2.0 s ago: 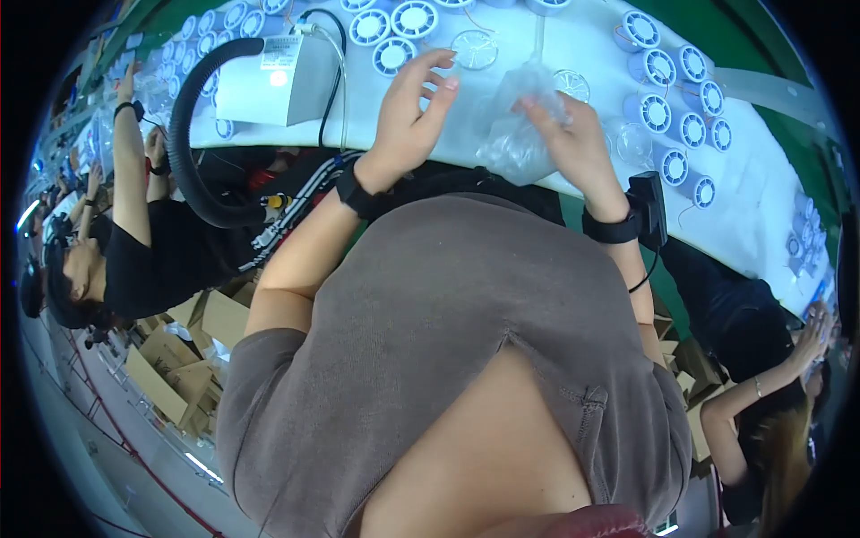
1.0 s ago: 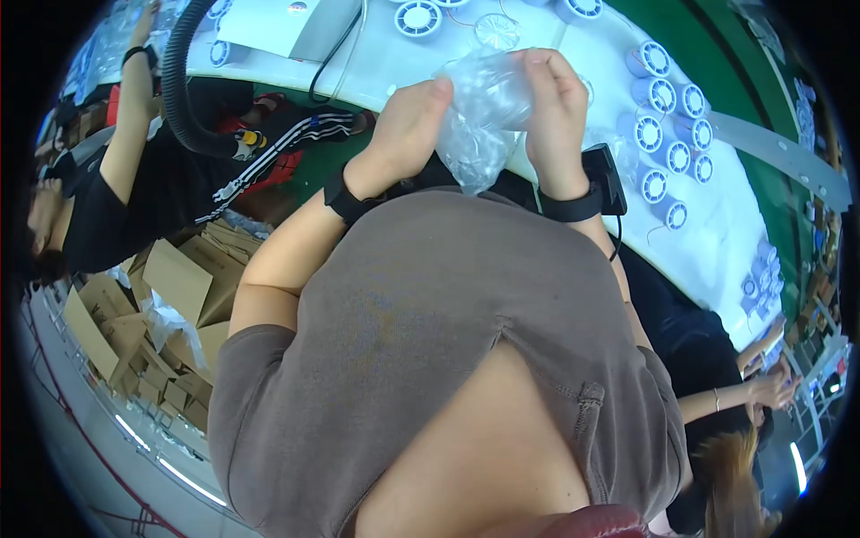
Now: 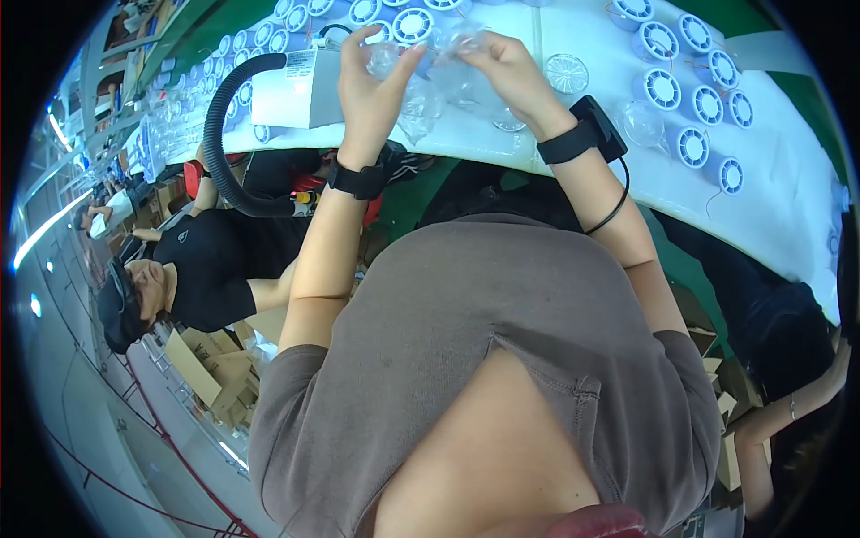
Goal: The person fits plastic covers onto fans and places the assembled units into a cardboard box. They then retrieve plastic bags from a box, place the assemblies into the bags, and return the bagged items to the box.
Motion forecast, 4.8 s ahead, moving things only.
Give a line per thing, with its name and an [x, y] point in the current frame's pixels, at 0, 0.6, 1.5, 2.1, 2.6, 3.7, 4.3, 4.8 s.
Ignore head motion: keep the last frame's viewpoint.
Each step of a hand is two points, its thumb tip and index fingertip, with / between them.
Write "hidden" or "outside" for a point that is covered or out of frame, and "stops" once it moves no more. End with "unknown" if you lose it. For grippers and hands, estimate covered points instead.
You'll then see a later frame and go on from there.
clear plastic bag: [427, 74] [350, 71] [417, 180] [534, 166] [551, 128] [481, 33] [507, 114] [543, 98]
clear plastic cover: [642, 124] hidden hidden [598, 128] [582, 60] outside [532, 13] [532, 13]
clear plastic cover: hidden hidden hidden hidden hidden hidden [642, 120] [607, 39]
left hand: [427, 58]/[403, 49] [309, 67]/[328, 58] [429, 152]/[427, 151] [560, 121]/[556, 118] [555, 78]/[544, 65] outside [500, 59]/[522, 74] [594, 36]/[562, 49]
right hand: [459, 63]/[449, 47] [456, 72]/[460, 45] [534, 95]/[536, 61] [604, 126]/[610, 128] [606, 97]/[596, 100] [516, 1]/outside [624, 121]/[641, 108] [629, 66]/[621, 64]

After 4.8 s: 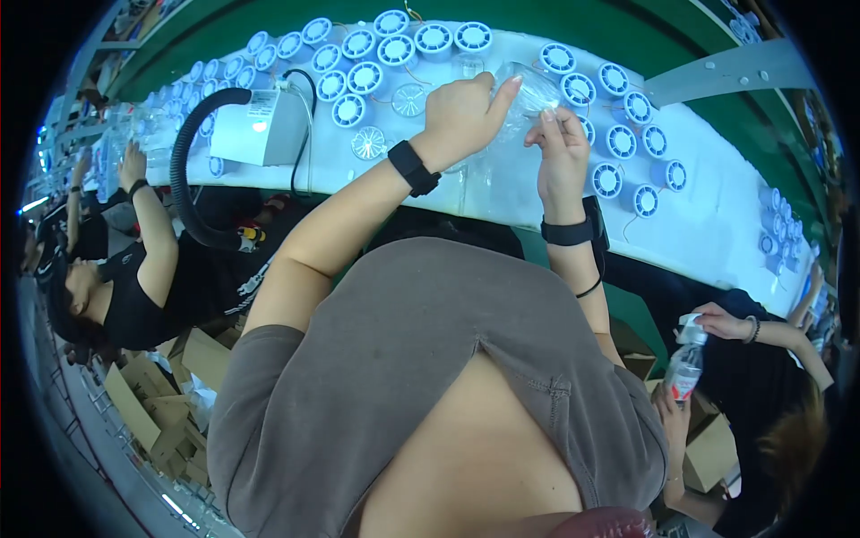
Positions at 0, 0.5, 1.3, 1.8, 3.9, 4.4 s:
clear plastic bag: [470, 145] [507, 111] [385, 92] [448, 215] [313, 437] [211, 432]
left hand: [517, 90]/[490, 102] [539, 73]/[521, 65] [318, 93]/[337, 73] [421, 218]/[429, 213] [403, 474]/[380, 456] [425, 428]/[415, 419]
right hand: [546, 113]/[540, 112] [539, 110]/[563, 80] [487, 50]/[490, 27] [460, 78]/[477, 49] [303, 442]/[309, 442] [208, 430]/[198, 427]

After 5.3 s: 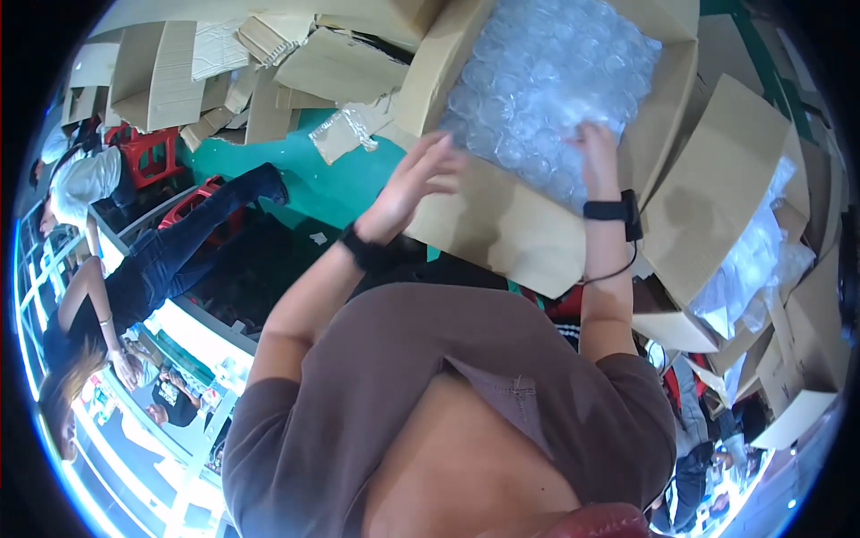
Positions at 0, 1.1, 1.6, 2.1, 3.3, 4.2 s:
clear plastic cover: [578, 118] [284, 298] [259, 359] [257, 372] [273, 404] [278, 406]
clear plastic cover: hidden [252, 260] [234, 358] [248, 374] [269, 386] hidden
clear plastic bag: [578, 118] [284, 298] [259, 359] [257, 372] [273, 404] [277, 406]
clear plastic bag: hidden [255, 253] [234, 356] [248, 375] [268, 383] [258, 418]
left hand: [430, 143]/[450, 149] [247, 285]/[277, 277] [239, 364]/[247, 346] [262, 389]/[257, 379] [282, 411]/[272, 402] [288, 418]/[277, 405]
right hand: [579, 123]/[572, 117] [262, 252]/[246, 245] [225, 351]/[229, 358] [243, 381]/[253, 378] [264, 381]/[263, 379] [259, 417]/[264, 421]

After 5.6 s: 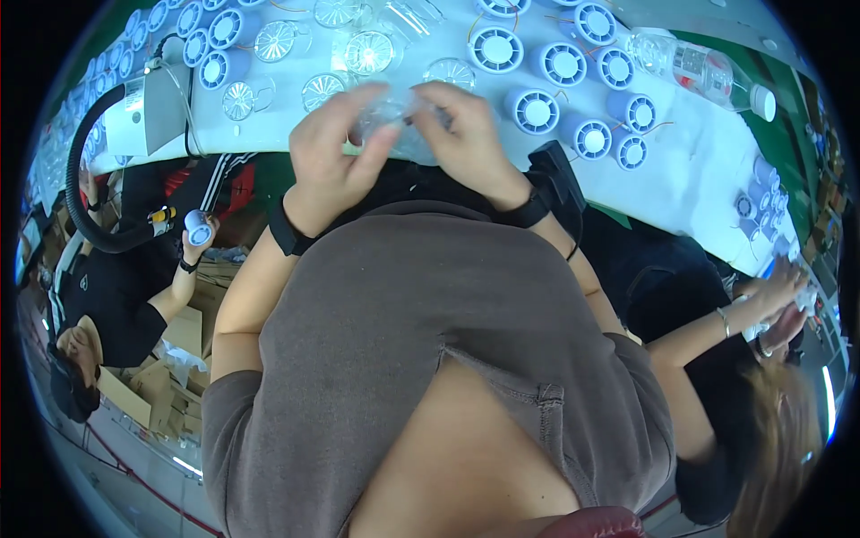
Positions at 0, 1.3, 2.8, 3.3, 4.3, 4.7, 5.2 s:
clear plastic cover: [387, 121] [479, 127] hidden hidden hidden hidden hidden
clear plastic bag: [400, 124] [386, 230] [242, 352] [188, 421] hidden hidden hidden
clear plastic cover: hidden hidden hidden hidden [298, 363] [307, 365] [281, 376]
clear plastic bag: hidden hidden hidden hidden [298, 363] [307, 365] [281, 377]
left hand: [393, 122]/[381, 96] [412, 230]/[405, 210] [243, 361]/[219, 338] [294, 420]/[291, 415] [311, 380]/[306, 368] [321, 370]/[315, 368] [289, 391]/[276, 374]
right hand: [413, 123]/[405, 97] [497, 141]/[492, 91] [237, 313]/[232, 294] [185, 420]/[185, 421] [290, 358]/[289, 354] [284, 340]/[282, 340] [261, 394]/[265, 388]

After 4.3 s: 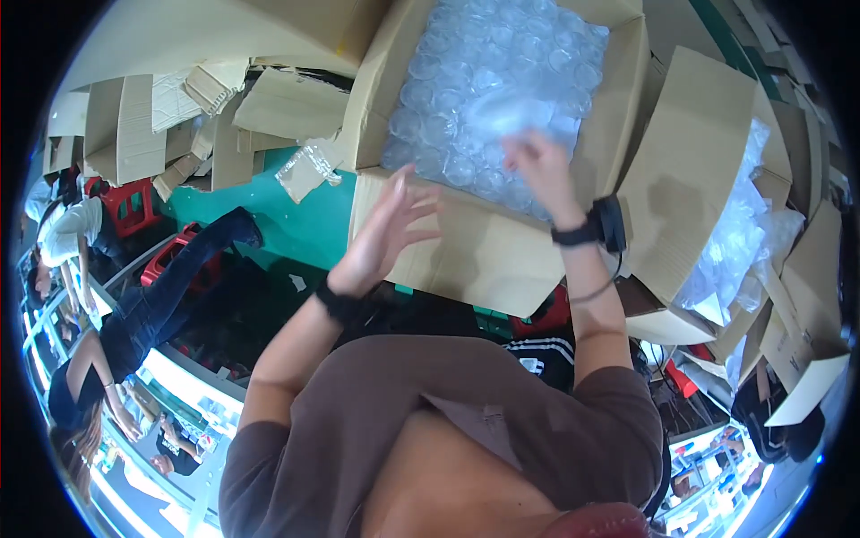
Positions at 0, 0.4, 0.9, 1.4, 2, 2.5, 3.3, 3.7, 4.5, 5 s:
clear plastic cover: [508, 114] [400, 218] [424, 296] [364, 440] [310, 448] [319, 437] [317, 432] [307, 460] [295, 470] [279, 463]
clear plastic cover: hidden hidden [525, 228] [391, 460] [303, 442] [305, 448] [317, 451] [317, 451] hidden hidden
clear plastic bag: [508, 114] [400, 218] [429, 286] [364, 440] [310, 448] [320, 437] [317, 432] [307, 460] [291, 471] [281, 456]
clear plastic bag: hidden hidden [526, 246] [386, 484] [303, 458] [308, 462] [301, 487] hidden hidden hidden
left hand: [395, 186]/[423, 184] [375, 184]/[396, 183] [453, 217]/[487, 242] [402, 463]/[387, 459] [319, 459]/[302, 445] [328, 447]/[308, 433] [325, 446]/[312, 433] [316, 472]/[306, 455] [305, 474]/[293, 456] [311, 464]/[298, 451]
right hand: [510, 150]/[511, 153] [574, 101]/[582, 97] [553, 263]/[532, 260] [375, 478]/[389, 489] [299, 457]/[304, 461] [305, 465]/[309, 464] [286, 493]/[290, 492] [304, 459]/[307, 461] [283, 474]/[283, 471] [269, 472]/[271, 469]

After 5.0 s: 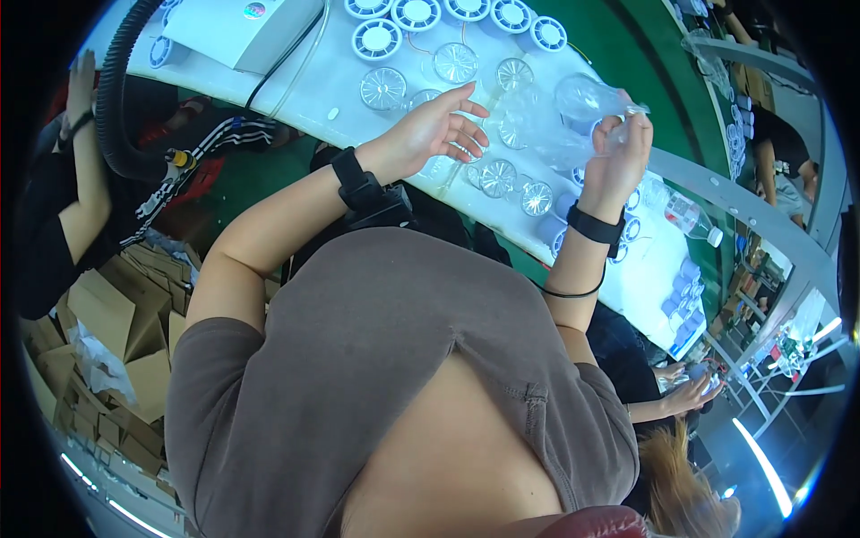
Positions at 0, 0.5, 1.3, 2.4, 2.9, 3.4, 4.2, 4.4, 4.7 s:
clear plastic bag: [558, 118] [560, 99] [518, 141] [191, 441] hidden hidden hidden hidden hidden
bagged clear plastic cover: hidden hidden hidden hidden hidden [229, 378] [247, 416] [254, 418] [270, 406]
bagged clear plastic cover: hidden hidden hidden hidden hidden hidden [220, 402] [226, 406] [222, 381]
left hand: [469, 87]/[489, 120] [498, 84]/[508, 112] [513, 91]/[553, 113] [255, 446]/[240, 421] [265, 423]/[254, 412] [260, 425]/[251, 413] [245, 426]/[238, 409] [236, 425]/[230, 407] [226, 397]/[240, 380]
right hand: [631, 110]/[620, 106] [621, 74]/[612, 76] [546, 122]/[534, 132] [184, 445]/[181, 439] [189, 405]/[186, 401] [226, 380]/[227, 376] [215, 404]/[220, 402] [217, 409]/[220, 403] [227, 392]/[221, 367]

